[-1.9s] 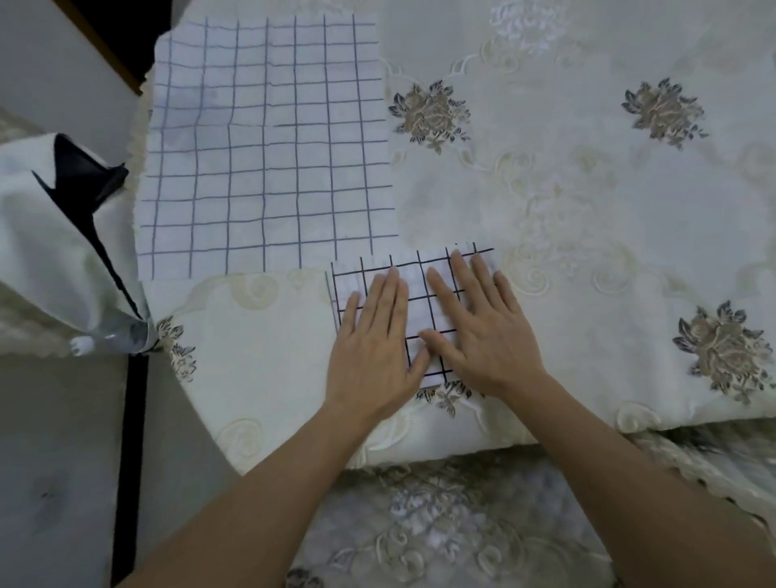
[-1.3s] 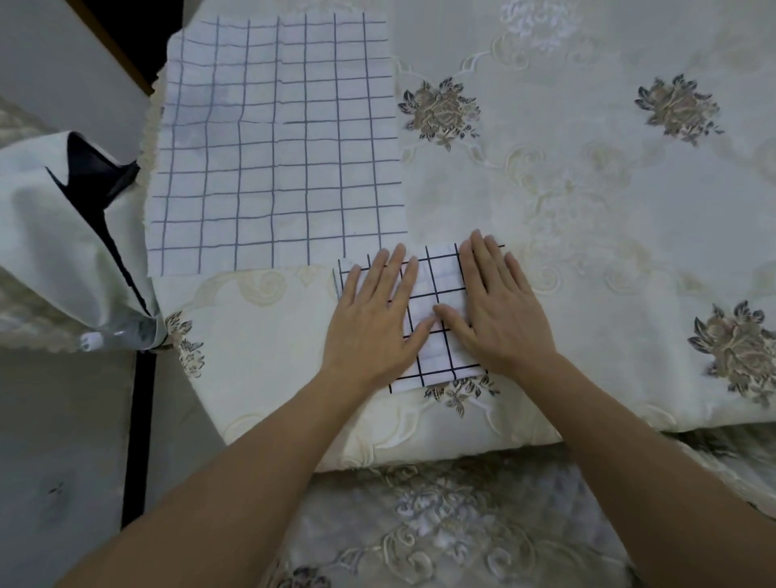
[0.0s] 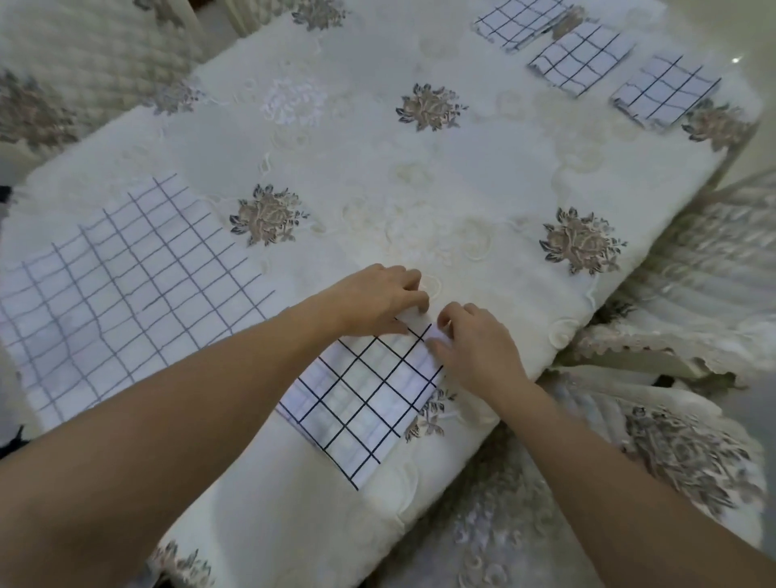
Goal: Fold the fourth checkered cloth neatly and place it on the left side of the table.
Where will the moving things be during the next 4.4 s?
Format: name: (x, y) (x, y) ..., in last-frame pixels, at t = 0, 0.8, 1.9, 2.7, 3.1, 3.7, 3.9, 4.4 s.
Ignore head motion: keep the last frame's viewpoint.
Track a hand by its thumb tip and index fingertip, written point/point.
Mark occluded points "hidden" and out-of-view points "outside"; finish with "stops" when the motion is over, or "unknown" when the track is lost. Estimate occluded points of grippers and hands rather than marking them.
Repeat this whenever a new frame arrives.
white cloth with black checks: (361, 390) (399, 342) (387, 370) (379, 376) stops
left hand: (409, 331)/(421, 306) (425, 273)/(424, 271) (354, 397)/(380, 362) (359, 405)/(365, 371) (360, 402)/(363, 384) (375, 382)/(344, 358) (379, 376)/(335, 357) (388, 374)/(341, 354)
right hand: (427, 338)/(443, 327) (435, 310)/(451, 262) (418, 395)/(398, 377) (377, 437)/(370, 398) (412, 382)/(400, 367) (389, 354)/(370, 319) (388, 352)/(369, 316) (383, 379)/(365, 331)

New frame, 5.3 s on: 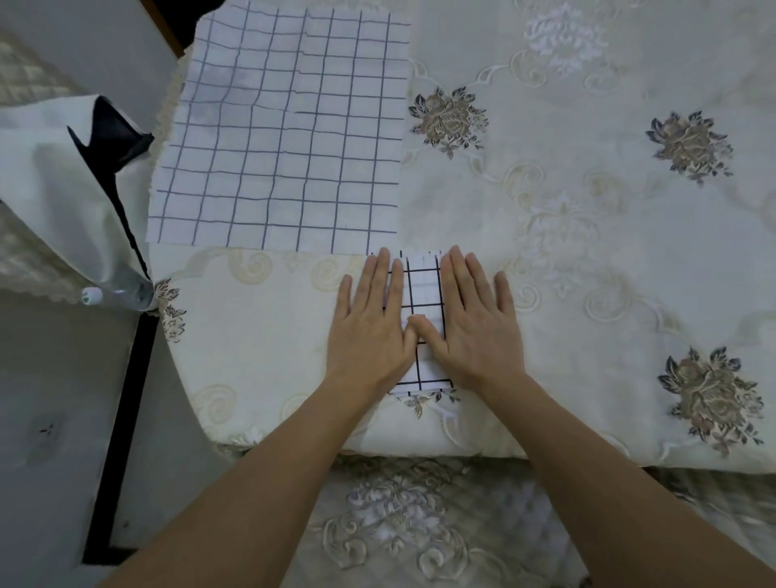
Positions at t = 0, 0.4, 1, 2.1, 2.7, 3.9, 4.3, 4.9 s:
white cloth with black checks: (420, 323) (420, 323) (420, 323) (420, 323) (428, 328) (471, 334) (578, 368) outside
left hand: (409, 313)/(390, 260) (425, 344)/(400, 288) (420, 315)/(400, 264) (367, 335)/(358, 331) (391, 334)/(378, 340) (424, 328)/(432, 330) (513, 331)/(529, 349) outside
right hand: (418, 310)/(451, 259) (411, 344)/(439, 288) (405, 315)/(430, 261) (472, 316)/(476, 316) (461, 321)/(461, 333) (517, 329)/(496, 342) (647, 370)/(647, 416) outside

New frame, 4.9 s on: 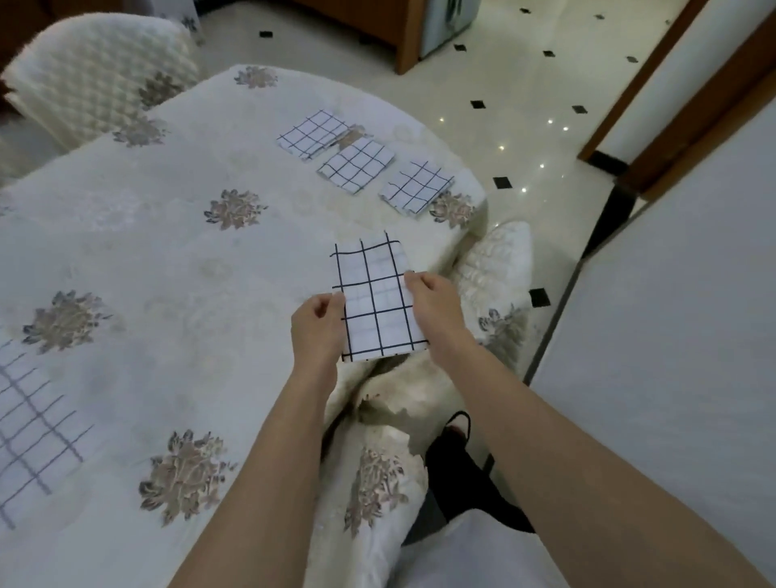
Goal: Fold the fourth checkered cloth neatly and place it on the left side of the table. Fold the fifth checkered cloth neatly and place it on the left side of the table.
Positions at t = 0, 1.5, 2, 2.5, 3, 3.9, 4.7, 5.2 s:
white cloth with black checks: (376, 298) (624, 111) (605, 59) (551, 20) (463, 16) (289, 19) (271, 83) (271, 91)
left hand: (338, 293)/(347, 304) (602, 106)/(607, 111) (586, 54)/(590, 59) (534, 24)/(539, 28) (452, 31)/(459, 33) (286, 41)/(290, 38) (286, 104)/(290, 101) (287, 111)/(288, 115)
right hand: (409, 275)/(424, 301) (646, 109)/(637, 117) (624, 51)/(618, 71) (557, 16)/(566, 18) (460, 9)/(471, 10) (279, 20)/(289, 15) (251, 96)/(258, 87) (250, 100)/(257, 99)

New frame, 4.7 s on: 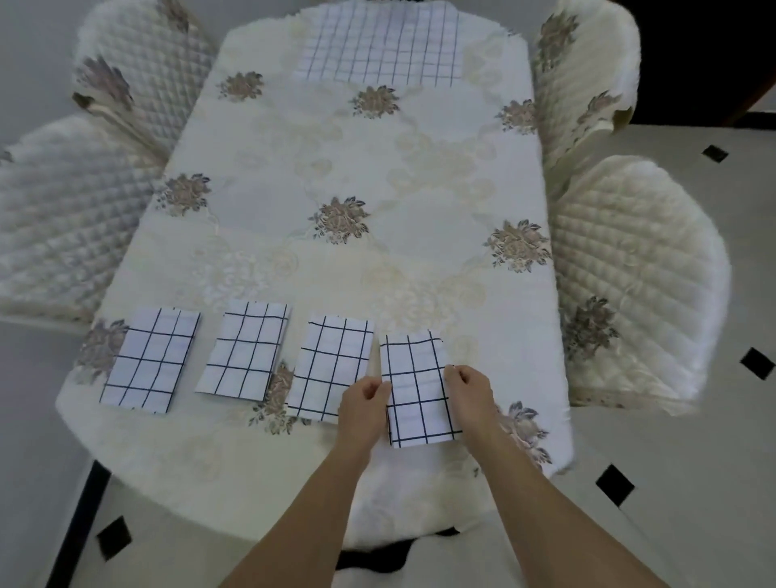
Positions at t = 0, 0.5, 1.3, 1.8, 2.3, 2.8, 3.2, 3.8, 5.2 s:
white cloth with black checks: (418, 388) (421, 390) (427, 388) (438, 391) (438, 391) (438, 391) hidden hidden hidden
left hand: (386, 385)/(390, 399) (385, 383)/(385, 384) (386, 375)/(383, 376) (394, 304)/(380, 276) (432, 247)/(412, 198) (672, 315)/(658, 262) outside outside outside
right hand: (449, 370)/(452, 391) (459, 378)/(457, 392) (463, 371)/(468, 387) (458, 298)/(468, 282) (466, 258)/(482, 228) (733, 355)/(766, 323) outside outside outside

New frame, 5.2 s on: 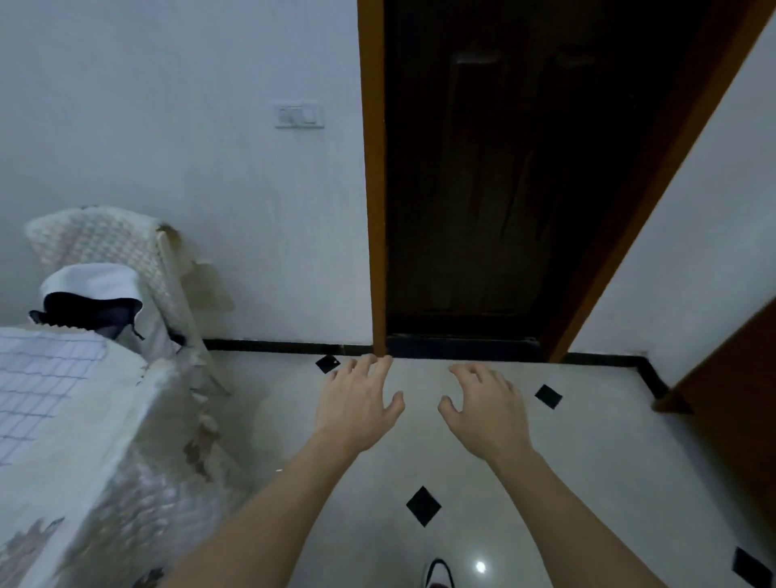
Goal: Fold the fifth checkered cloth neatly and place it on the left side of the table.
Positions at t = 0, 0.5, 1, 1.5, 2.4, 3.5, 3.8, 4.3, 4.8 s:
white checkered cloth with faint stain: (36, 386) (36, 386) (36, 386) (36, 386) (36, 386) outside outside (6, 429) outside
left hand: (402, 388)/(387, 353) (303, 307)/(282, 296) (126, 293)/(108, 298) (19, 331)/outside (39, 429)/(13, 422) (15, 425)/(21, 430) (18, 436)/(28, 442) (25, 452)/(50, 463) outside
right hand: (444, 395)/(450, 369) (332, 305)/(328, 292) (169, 291)/(163, 283) (76, 311)/(66, 308) (73, 380)/(51, 380) (83, 379)/(61, 378) (120, 373)/(91, 374) (121, 376)/(104, 385) (57, 364)/(49, 376)

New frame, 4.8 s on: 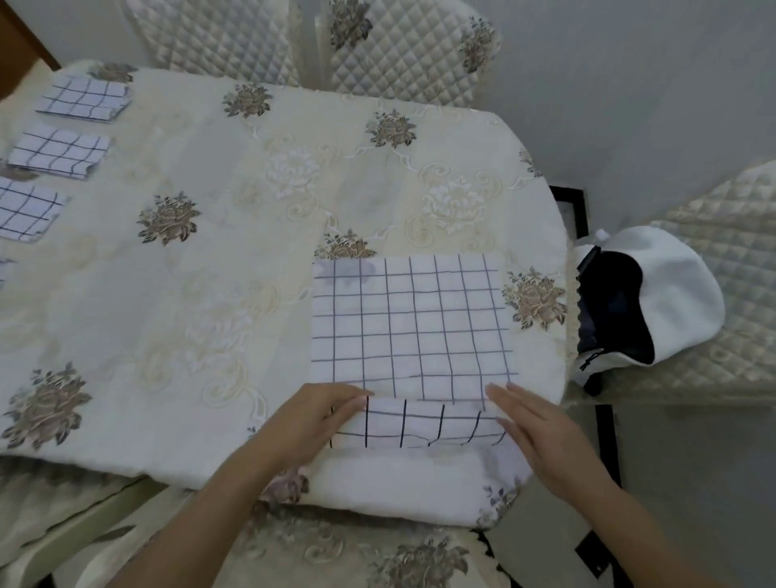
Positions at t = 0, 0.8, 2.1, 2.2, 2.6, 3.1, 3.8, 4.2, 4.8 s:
white checkered cloth with faint stain: (412, 349) (423, 325) (412, 310) stops
left hand: (365, 399)/(375, 405) (360, 258)/(358, 263) (417, 364)/(403, 325) (417, 364)/(404, 324) (420, 372)/(403, 325) (408, 342)/(393, 307) (393, 298)/(373, 268) (400, 320)/(381, 286) (395, 325)/(370, 291)
right hand: (504, 419)/(489, 392) (468, 263)/(458, 251) (515, 340)/(531, 293) (509, 339)/(519, 293) (529, 336)/(525, 300) (460, 320)/(464, 285) (427, 281)/(431, 249) (432, 294)/(438, 257) (449, 305)/(468, 267)

